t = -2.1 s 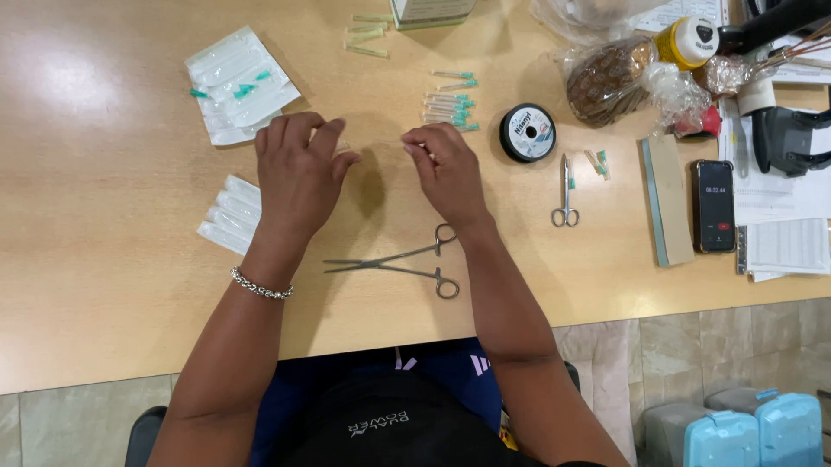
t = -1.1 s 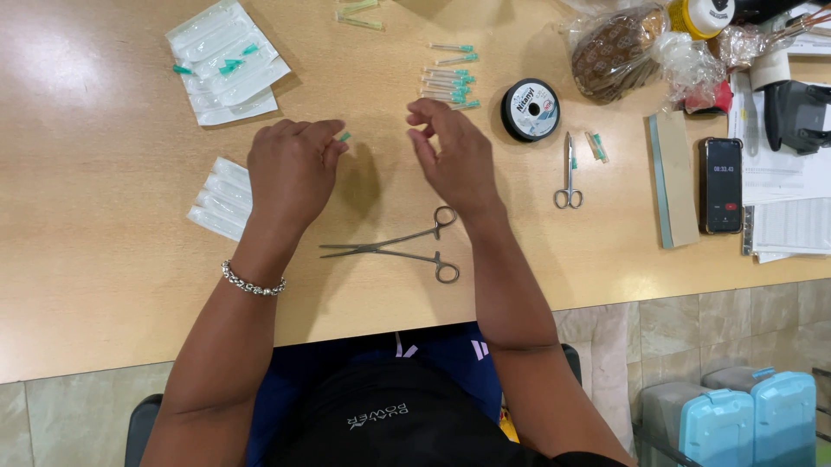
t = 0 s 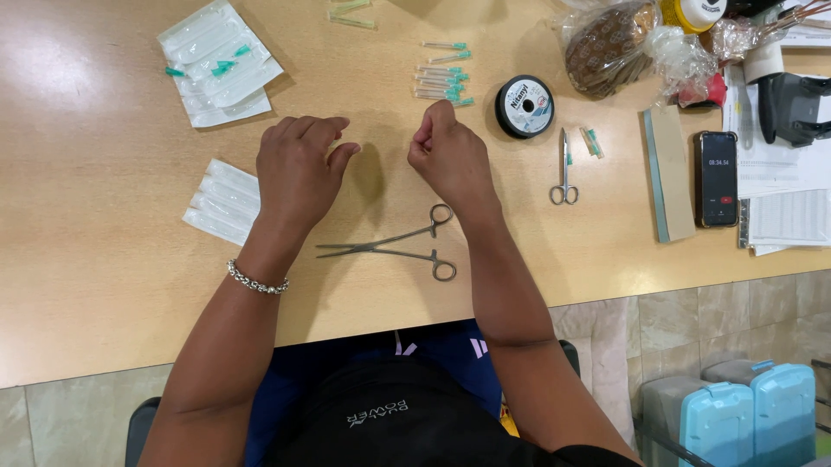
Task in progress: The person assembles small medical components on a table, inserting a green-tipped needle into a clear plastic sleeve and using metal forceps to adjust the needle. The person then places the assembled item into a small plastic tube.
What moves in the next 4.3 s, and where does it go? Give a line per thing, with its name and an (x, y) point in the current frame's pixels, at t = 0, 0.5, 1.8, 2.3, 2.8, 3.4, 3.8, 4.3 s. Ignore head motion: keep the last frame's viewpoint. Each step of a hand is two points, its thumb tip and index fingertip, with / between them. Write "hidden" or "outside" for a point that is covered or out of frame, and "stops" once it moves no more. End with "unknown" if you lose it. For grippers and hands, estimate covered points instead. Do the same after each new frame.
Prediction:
left hand: (354, 145)/(345, 124) (376, 149)/(363, 123) (322, 116)/(327, 117) (146, 64)/(150, 62) (335, 121)/(314, 77) (354, 134)/(353, 128) (358, 154)/(359, 160) (331, 149)/(322, 145)
right hand: (419, 147)/(427, 135) (414, 140)/(424, 128) (485, 96)/(480, 102) (585, 99)/(593, 118) (429, 120)/(425, 116) (424, 130)/(424, 127) (371, 161)/(371, 151) (400, 134)/(400, 135)

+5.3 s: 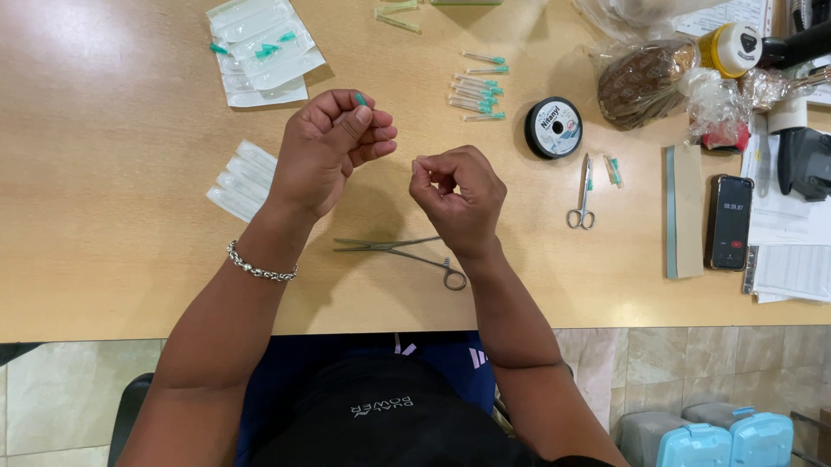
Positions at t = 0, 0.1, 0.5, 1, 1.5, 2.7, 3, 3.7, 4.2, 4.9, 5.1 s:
green-hub needle: (365, 108) (368, 109) (371, 114) (371, 114) (377, 121) (384, 125) (384, 124) (361, 109) (374, 119) (372, 116) (393, 131)
left hand: (366, 108)/(368, 107) (370, 109)/(370, 107) (375, 111)/(369, 110) (375, 111)/(369, 110) (380, 117)/(377, 114) (385, 121)/(382, 118) (384, 119)/(381, 116) (358, 102)/(356, 102) (374, 112)/(370, 110) (372, 110)/(368, 108) (395, 132)/(392, 126)
right hand: (413, 161)/(422, 163) (414, 160)/(420, 162) (423, 158)/(427, 156) (431, 158)/(435, 158) (427, 167)/(427, 169) (423, 165)/(422, 168) (413, 159)/(415, 153) (410, 171)/(436, 139) (397, 175)/(426, 143) (406, 177)/(421, 151) (415, 172)/(430, 136)

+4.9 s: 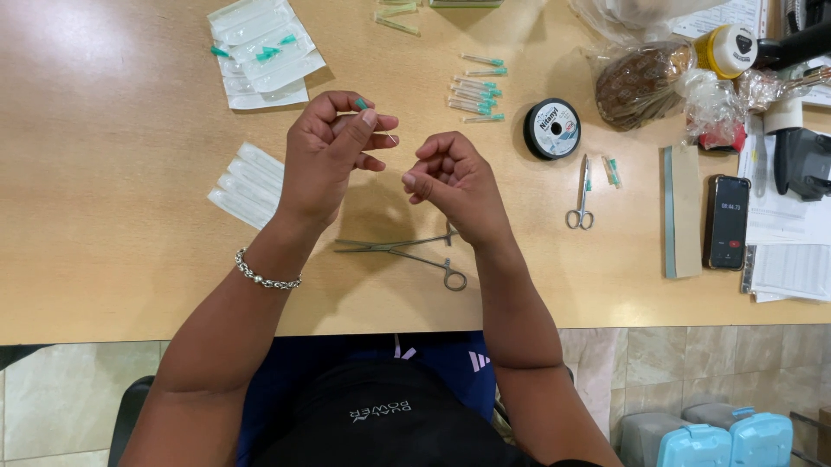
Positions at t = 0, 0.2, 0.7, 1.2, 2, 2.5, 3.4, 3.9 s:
green-hub needle: (373, 118) (394, 133) (422, 169) (418, 167) (429, 185) (421, 171) (431, 187) (430, 186)
left hand: (373, 112)/(369, 110) (396, 133)/(393, 128) (424, 174)/(424, 170) (425, 169)/(422, 165) (433, 184)/(430, 179) (425, 173)/(424, 168) (436, 186)/(434, 180) (434, 182)/(432, 179)
right hand: (407, 178)/(421, 152) (416, 173)/(430, 138) (535, 111)/(530, 116) (438, 151)/(421, 134) (459, 137)/(458, 138) (480, 127)/(490, 124) (431, 152)/(436, 151) (485, 120)/(488, 126)

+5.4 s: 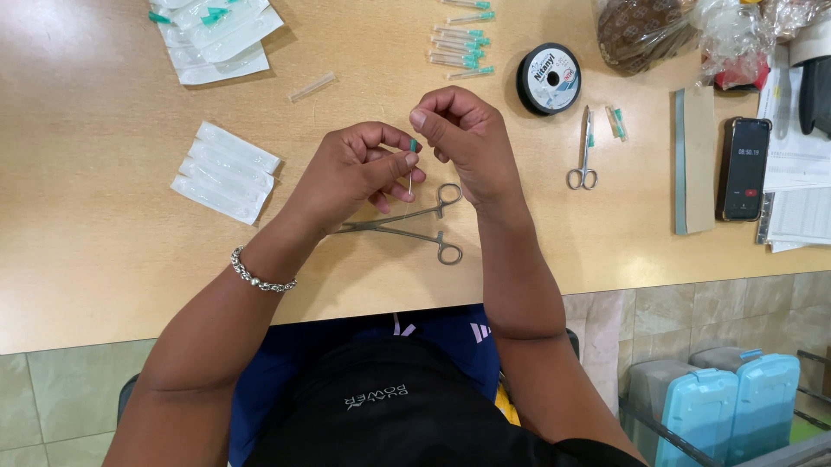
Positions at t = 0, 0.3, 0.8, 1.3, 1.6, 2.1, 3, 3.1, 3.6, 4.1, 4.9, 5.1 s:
green-hub needle: (413, 162) (413, 163) (413, 162) (412, 163) (411, 169) (411, 164) (358, 107) (361, 106) (366, 107) (355, 98) (344, 83) (327, 68)
metal forceps: (399, 226) (399, 226) (399, 226) (399, 226) (399, 226) (399, 226) (399, 226) (399, 226) (399, 226) (399, 226) (424, 220) (397, 213)
left hand: (418, 159)/(417, 151) (419, 159)/(417, 156) (419, 159)/(416, 154) (419, 158)/(418, 151) (421, 159)/(418, 152) (420, 158)/(417, 151) (357, 99)/(357, 94) (360, 98)/(360, 94) (375, 104)/(367, 90) (335, 79)/(335, 70) (317, 66)/(319, 63) (296, 59)/(298, 54)
right hand: (412, 114)/(419, 114) (430, 100)/(436, 105) (447, 90)/(450, 93) (406, 129)/(411, 128) (398, 129)/(407, 129) (401, 121)/(408, 124) (409, 119)/(408, 120) (395, 125)/(394, 125) (384, 129)/(387, 133) (432, 222)/(432, 175) (443, 268)/(456, 242) (376, 315)/(393, 259)

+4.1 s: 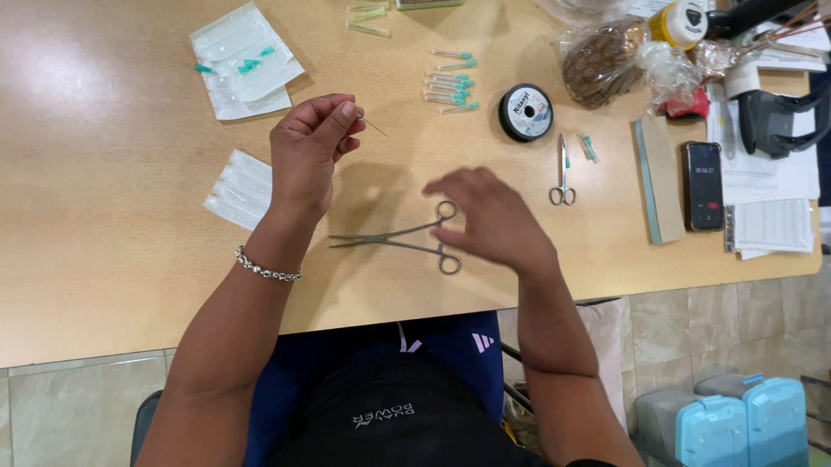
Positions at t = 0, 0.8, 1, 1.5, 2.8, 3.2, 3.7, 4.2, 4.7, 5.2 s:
green-hub needle: (369, 122) (359, 111) (346, 99) (313, 79) (338, 90) stops
metal forceps: (397, 239) (427, 233) (403, 224) (348, 178) (352, 162) stops
left hand: (353, 106)/(352, 101) (338, 97)/(338, 96) (321, 92)/(322, 89) (289, 79)/(289, 76) (314, 88)/(314, 85) (315, 84)/(315, 74) (318, 85)/(323, 84) (320, 87)/(324, 87) stops
right hand: (436, 226)/(433, 187) (446, 274)/(457, 250) (389, 312)/(401, 264) (333, 251)/(345, 228) (341, 226)/(358, 225) (337, 219)/(362, 216) (342, 222)/(367, 220) (348, 227)/(365, 223) (347, 225)/(366, 219) (349, 233)/(367, 223)

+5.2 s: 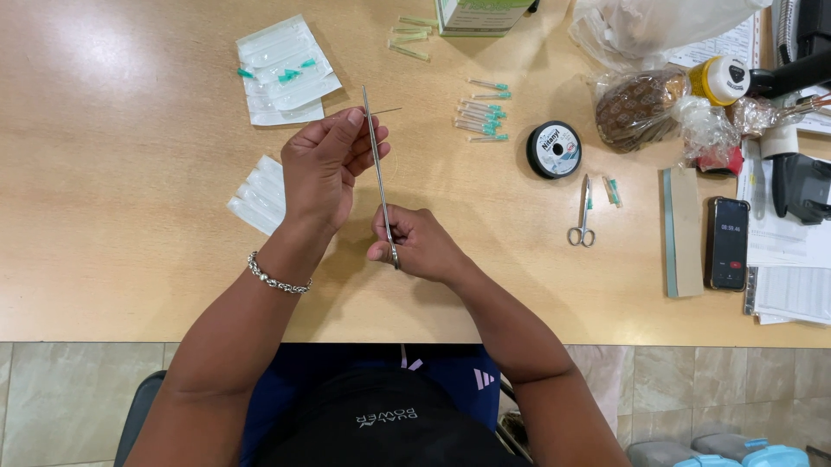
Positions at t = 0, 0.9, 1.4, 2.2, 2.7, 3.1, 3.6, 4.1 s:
green-hub needle: (377, 113) (373, 114) (386, 117) (358, 95) (396, 123) (412, 157) (406, 145) hidden
metal forceps: (379, 179) (378, 180) (380, 181) (400, 222) (434, 252) stops
left hand: (359, 112)/(362, 114) (357, 113)/(364, 123) (366, 116)/(370, 124) (335, 98)/(353, 101) (373, 125)/(390, 128) (398, 152)/(413, 159) (392, 139)/(400, 148) (94, 38)/(93, 31)
right hand: (364, 253)/(383, 243) (385, 254)/(384, 255) (356, 246)/(380, 239) (396, 295)/(422, 260) (478, 278)/(471, 245) (420, 179)/(430, 158) (471, 147)/(469, 153) (660, 165)/(667, 172)

